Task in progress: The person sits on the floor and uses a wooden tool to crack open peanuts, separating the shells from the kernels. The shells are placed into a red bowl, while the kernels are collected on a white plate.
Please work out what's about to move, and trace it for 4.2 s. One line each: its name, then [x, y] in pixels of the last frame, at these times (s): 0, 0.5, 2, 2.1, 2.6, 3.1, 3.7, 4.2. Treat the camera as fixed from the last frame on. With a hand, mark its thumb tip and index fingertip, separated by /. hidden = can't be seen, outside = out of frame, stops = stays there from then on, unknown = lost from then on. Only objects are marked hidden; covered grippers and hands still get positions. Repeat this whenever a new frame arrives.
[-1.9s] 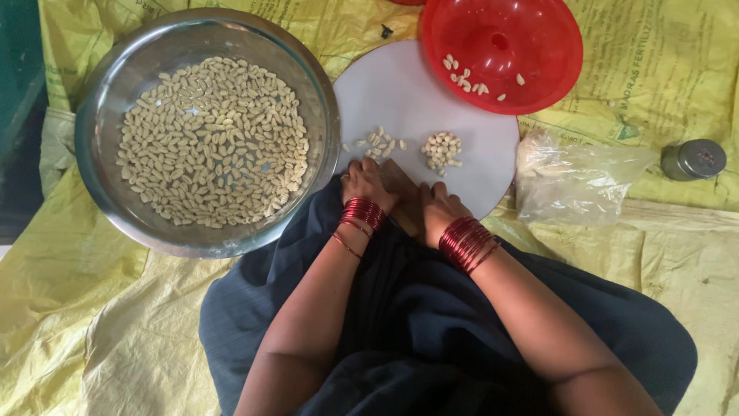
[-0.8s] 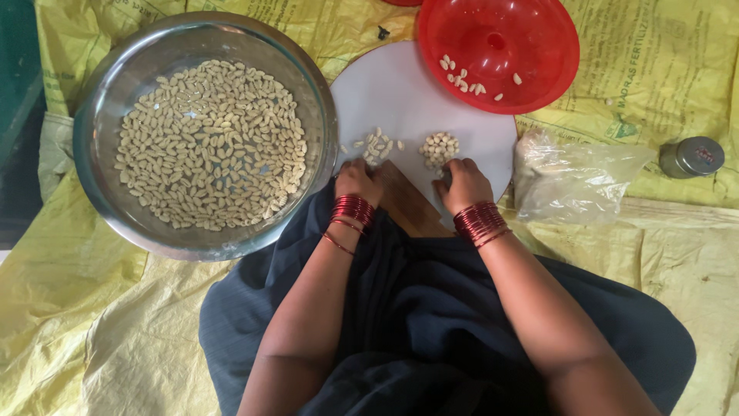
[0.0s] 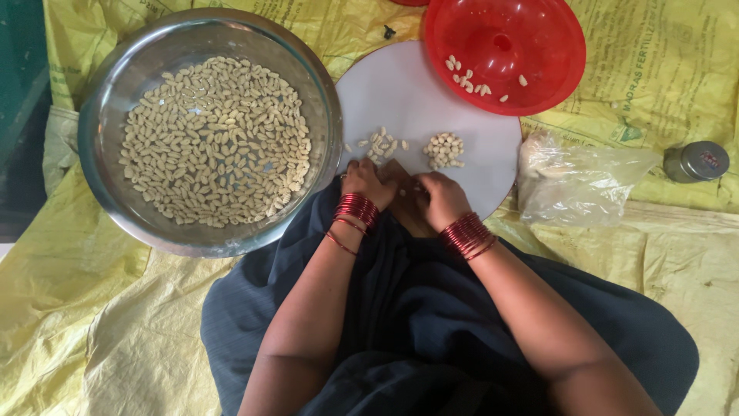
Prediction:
small pale peanut: [403, 192] hidden hidden hidden [394, 178] hidden hidden hidden
left hand: [394, 181]/[373, 170] [394, 187]/[369, 164] [405, 193]/[368, 161] [406, 192]/[369, 164] [389, 165]/[371, 161] [376, 158]/[370, 167] [381, 172]/[383, 153] [396, 188]/[398, 164]
right hand: [419, 194]/[415, 179] [424, 192]/[424, 184] [422, 224]/[422, 174] [415, 230]/[424, 175] stops

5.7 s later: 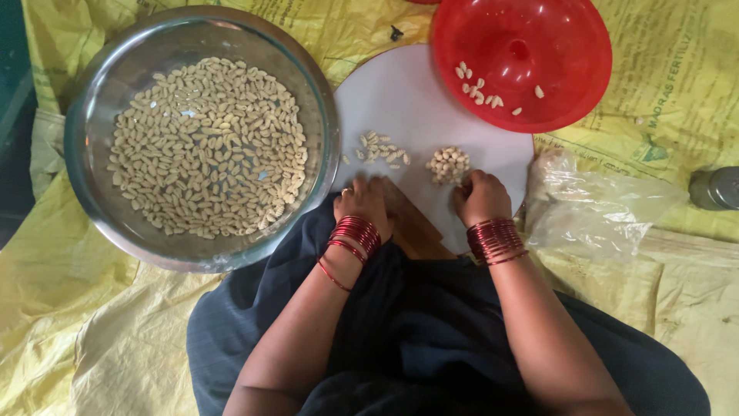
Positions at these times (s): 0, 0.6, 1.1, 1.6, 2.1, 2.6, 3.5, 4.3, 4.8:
few pale peanuts: [460, 183] [422, 196] [450, 185] [434, 170] [431, 186] [403, 184] hidden hidden hidden
left hand: [393, 221]/[377, 179] [388, 254]/[386, 221] [385, 262]/[377, 239] [366, 233]/[346, 205] [357, 208]/[336, 188] [376, 201]/[374, 173] [398, 169]/[367, 161] [381, 176]/[373, 162] [388, 181]/[376, 171]
right hand: [458, 190]/[468, 186] [422, 202]/[427, 196] [451, 174]/[450, 176] [437, 160]/[436, 157] [429, 174]/[428, 178] [402, 188]/[405, 182] [407, 227]/[426, 172] stops

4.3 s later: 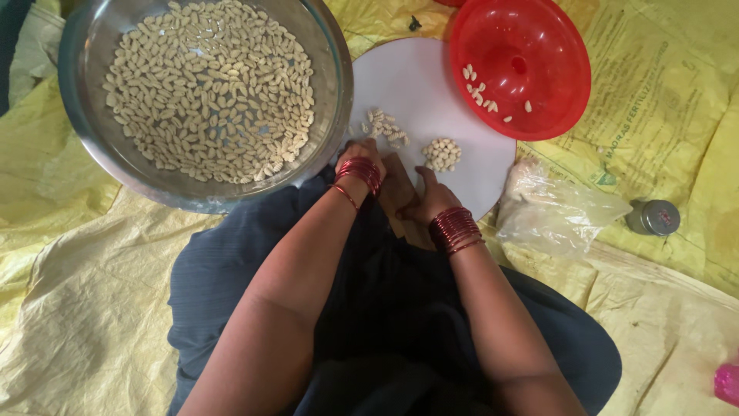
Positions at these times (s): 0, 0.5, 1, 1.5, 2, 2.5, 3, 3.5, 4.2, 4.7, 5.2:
left hand: [378, 162]/[371, 148] [382, 169]/[371, 157] [377, 147]/[368, 145] [398, 167]/[371, 146] [394, 174]/[371, 144] [392, 172]/[375, 147] [383, 172]/[376, 145] [389, 152]/[373, 147] [372, 129]/[362, 138] [383, 156]/[374, 152] [388, 156]/[371, 151]
right hand: [398, 219]/[419, 166] [400, 217]/[422, 166] [402, 181]/[397, 168] [400, 209]/[424, 166] [397, 221]/[420, 169] [397, 221]/[420, 168] [397, 219]/[420, 170] [397, 222]/[421, 174] [400, 223]/[422, 176] [440, 172]/[451, 144] [441, 162]/[449, 156]

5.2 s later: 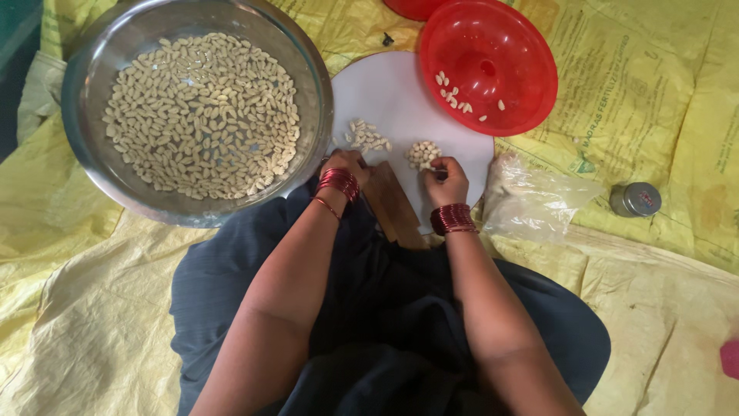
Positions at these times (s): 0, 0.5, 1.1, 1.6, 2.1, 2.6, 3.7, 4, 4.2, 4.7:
few pale peanuts: [432, 169] [407, 175] [402, 177] [409, 189] hidden hidden hidden hidden hidden hidden
left hand: [377, 168]/[361, 165] [405, 163]/[408, 158] [393, 168]/[399, 165] [384, 173]/[386, 170] [374, 173]/[369, 166] [373, 171]/[359, 160] [371, 155]/[353, 160] [377, 173]/[358, 169] [378, 182]/[357, 163] [373, 177]/[354, 159]
right hand: [427, 170]/[434, 164] [414, 178]/[412, 169] [408, 183]/[404, 171] [407, 177]/[406, 172] [400, 180]/[398, 177] [400, 185]/[398, 180] [380, 190]/[378, 184] [387, 203]/[397, 174] [389, 209]/[399, 170] [388, 212]/[401, 169]

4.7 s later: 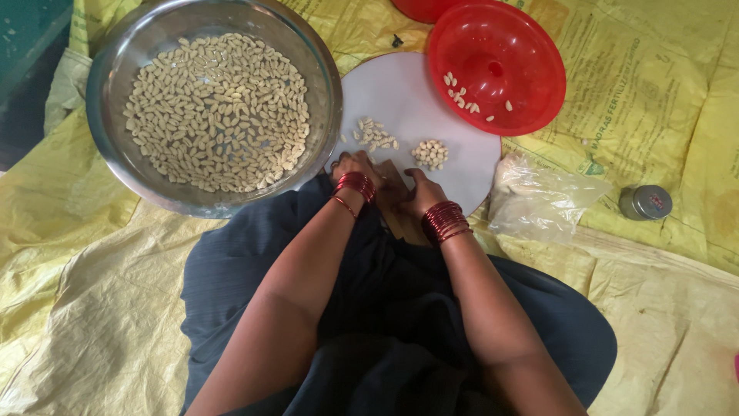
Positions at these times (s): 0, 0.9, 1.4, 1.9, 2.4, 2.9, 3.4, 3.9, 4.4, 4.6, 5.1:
left hand: [381, 177]/[363, 160] [383, 180]/[381, 176] [377, 182]/[359, 167] [378, 175]/[358, 162] [383, 178]/[359, 162] [376, 150]/[370, 153] [394, 164]/[382, 163] [403, 180]/[399, 172] [388, 175]/[382, 171] [384, 185]/[378, 174] [388, 187]/[361, 164]
right hand: [395, 211]/[408, 170] [395, 210]/[408, 170] [395, 210]/[409, 171] [396, 210]/[408, 170] [396, 212]/[409, 171] [400, 194]/[408, 173] [409, 177]/[403, 170] [413, 170]/[411, 160] [415, 171]/[412, 163] [411, 175]/[406, 171] [408, 180]/[405, 177]

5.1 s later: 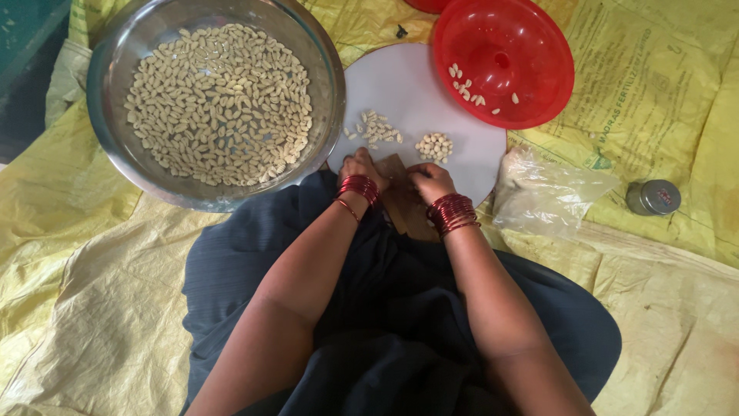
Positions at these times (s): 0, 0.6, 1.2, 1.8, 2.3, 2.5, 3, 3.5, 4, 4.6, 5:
left hand: [391, 181]/[363, 158] [387, 148]/[368, 154] [382, 163]/[368, 160] [384, 167]/[372, 161] [388, 167]/[371, 160] [390, 181]/[367, 156] [385, 178]/[374, 154] [390, 177]/[368, 156] [377, 170]/[370, 160] [383, 167]/[371, 157] [388, 180]/[371, 153]
right hand: [412, 175]/[408, 171] [412, 175]/[409, 172] [415, 171]/[410, 167] [398, 182]/[395, 177] [405, 179]/[404, 172] [413, 177]/[410, 174] [412, 177]/[411, 173] [410, 177]/[408, 174] [411, 176]/[403, 169] [396, 181]/[397, 175] [410, 177]/[411, 175]

